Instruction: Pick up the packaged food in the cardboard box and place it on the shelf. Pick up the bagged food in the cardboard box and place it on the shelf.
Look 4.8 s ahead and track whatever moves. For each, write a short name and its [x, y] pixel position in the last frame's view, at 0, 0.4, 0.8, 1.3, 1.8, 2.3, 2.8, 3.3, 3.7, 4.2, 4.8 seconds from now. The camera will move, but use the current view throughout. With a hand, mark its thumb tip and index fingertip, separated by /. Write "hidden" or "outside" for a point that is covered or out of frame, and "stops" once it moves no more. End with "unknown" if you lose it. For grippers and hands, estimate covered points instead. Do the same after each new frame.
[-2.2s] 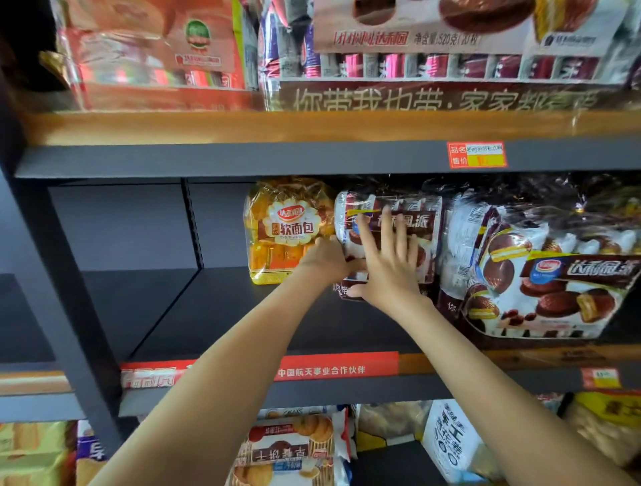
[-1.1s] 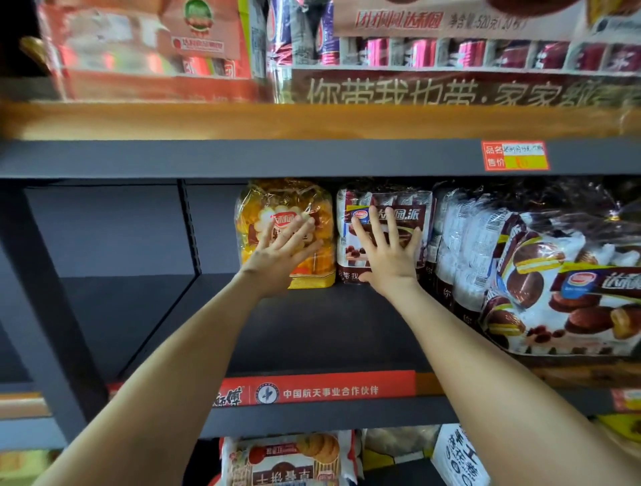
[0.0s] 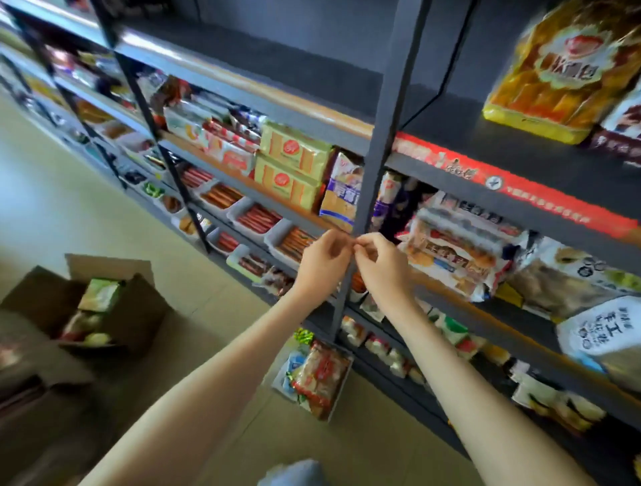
red bag of round rice crackers: hidden outside outside outside outside outside outside outside [61, 46] outside [285, 2]
left hand: [348, 245]/[355, 244] [160, 306]/[165, 303] [10, 307]/[16, 305] outside outside outside outside outside outside/[11, 70] outside [258, 17]/[275, 4]
right hand: [358, 243]/[354, 242] [191, 272]/[193, 275] [66, 267]/[68, 269] outside outside outside outside outside [77, 48]/[90, 56] outside/[202, 12] [294, 17]/[308, 15]

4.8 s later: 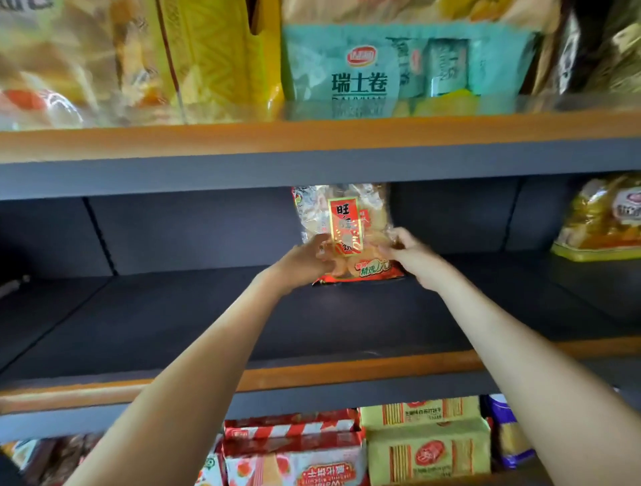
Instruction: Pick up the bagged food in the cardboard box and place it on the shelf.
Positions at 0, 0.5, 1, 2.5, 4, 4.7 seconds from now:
left hand: [338, 264]/[334, 238] [329, 254]/[331, 236] [338, 250]/[348, 229] unknown
right hand: [373, 245]/[378, 237] [384, 254]/[390, 238] [404, 253]/[396, 222] unknown

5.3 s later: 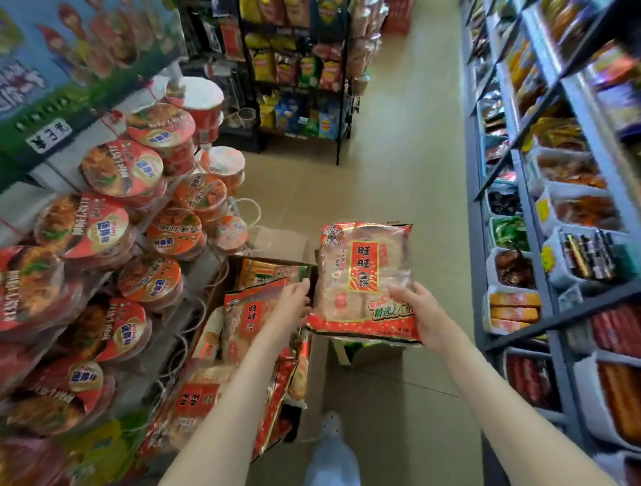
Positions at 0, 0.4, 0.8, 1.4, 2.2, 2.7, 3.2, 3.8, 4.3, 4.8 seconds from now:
red bag of round rice crackers: [365, 280] outside hidden hidden hidden hidden hidden hidden hidden hidden
left hand: [315, 276]/[310, 288] [488, 316]/[489, 315] outside unknown
right hand: [382, 289]/[385, 284] outside unknown

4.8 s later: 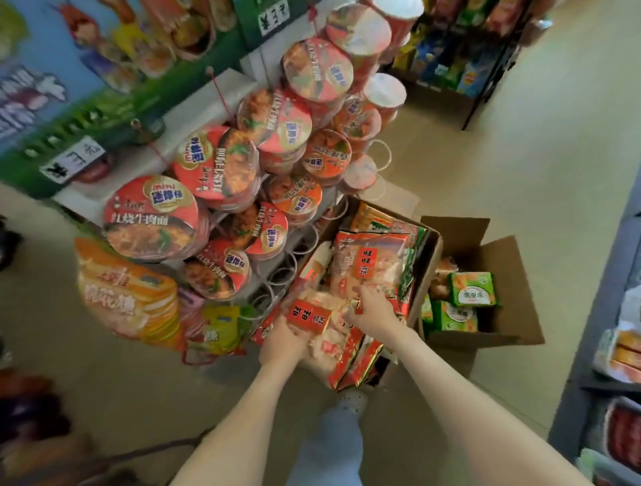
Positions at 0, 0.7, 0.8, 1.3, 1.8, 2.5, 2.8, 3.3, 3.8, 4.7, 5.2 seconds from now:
red bag of round rice crackers: [312, 325] [307, 322] [310, 313] [419, 277] [435, 272] outside hidden hidden hidden hidden hidden
red bag of round rice crackers: [369, 265] [369, 265] [369, 265] [362, 266] [364, 268] outside hidden hidden hidden hidden hidden
left hand: [304, 325]/[294, 319] [298, 326]/[259, 317] [298, 319]/[259, 306] [349, 285]/[330, 275] [375, 276]/[349, 283] outside unknown
right hand: [343, 313]/[354, 286] [325, 326]/[345, 294] [332, 323]/[355, 288] [427, 302]/[438, 288] [443, 301]/[445, 290] outside unknown

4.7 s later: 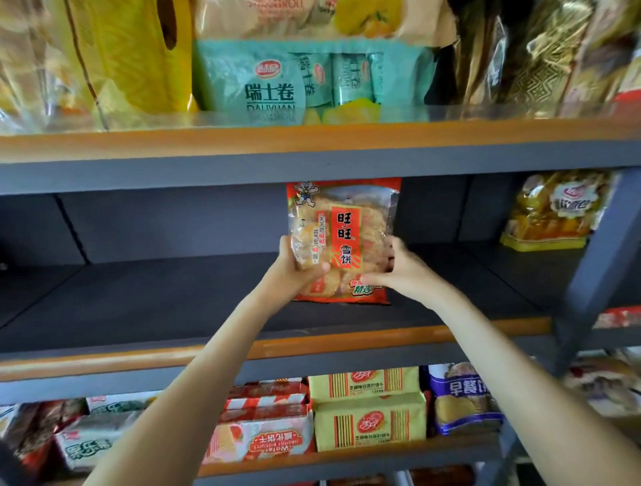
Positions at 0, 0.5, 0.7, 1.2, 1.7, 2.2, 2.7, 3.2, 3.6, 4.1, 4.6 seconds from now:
red bag of round rice crackers: hidden hidden hidden hidden hidden hidden hidden hidden hidden [179, 404] [352, 259]
left hand: [330, 262]/[307, 246] [341, 267]/[291, 246] [327, 268]/[296, 260] outside unknown
right hand: [354, 279]/[375, 237] [364, 276]/[388, 237] [372, 271]/[406, 234] outside unknown

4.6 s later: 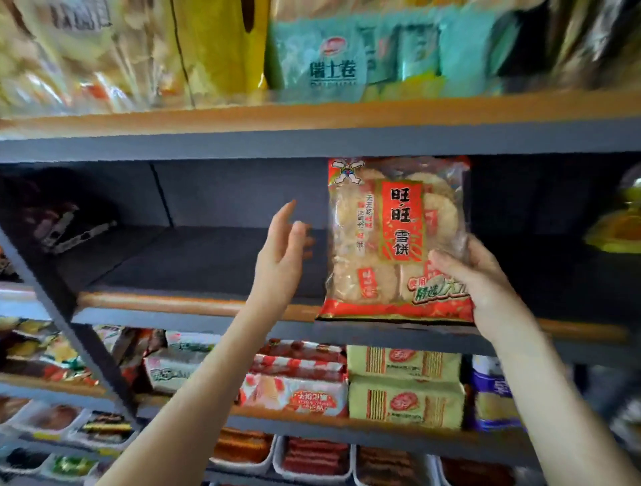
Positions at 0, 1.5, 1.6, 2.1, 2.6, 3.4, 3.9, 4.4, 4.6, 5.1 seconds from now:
red bag of round rice crackers: [399, 238] [496, 205] [497, 203] [482, 195] [489, 194] hidden hidden hidden hidden hidden
left hand: [300, 224]/[299, 202] [472, 239]/[476, 194] [477, 237]/[477, 197] [441, 254]/[445, 206] [430, 246]/[422, 213] outside unknown
right hand: [422, 257]/[427, 233] [481, 241]/[537, 180] [475, 247]/[523, 181] [467, 234]/[473, 186] [456, 230]/[463, 189] outside unknown

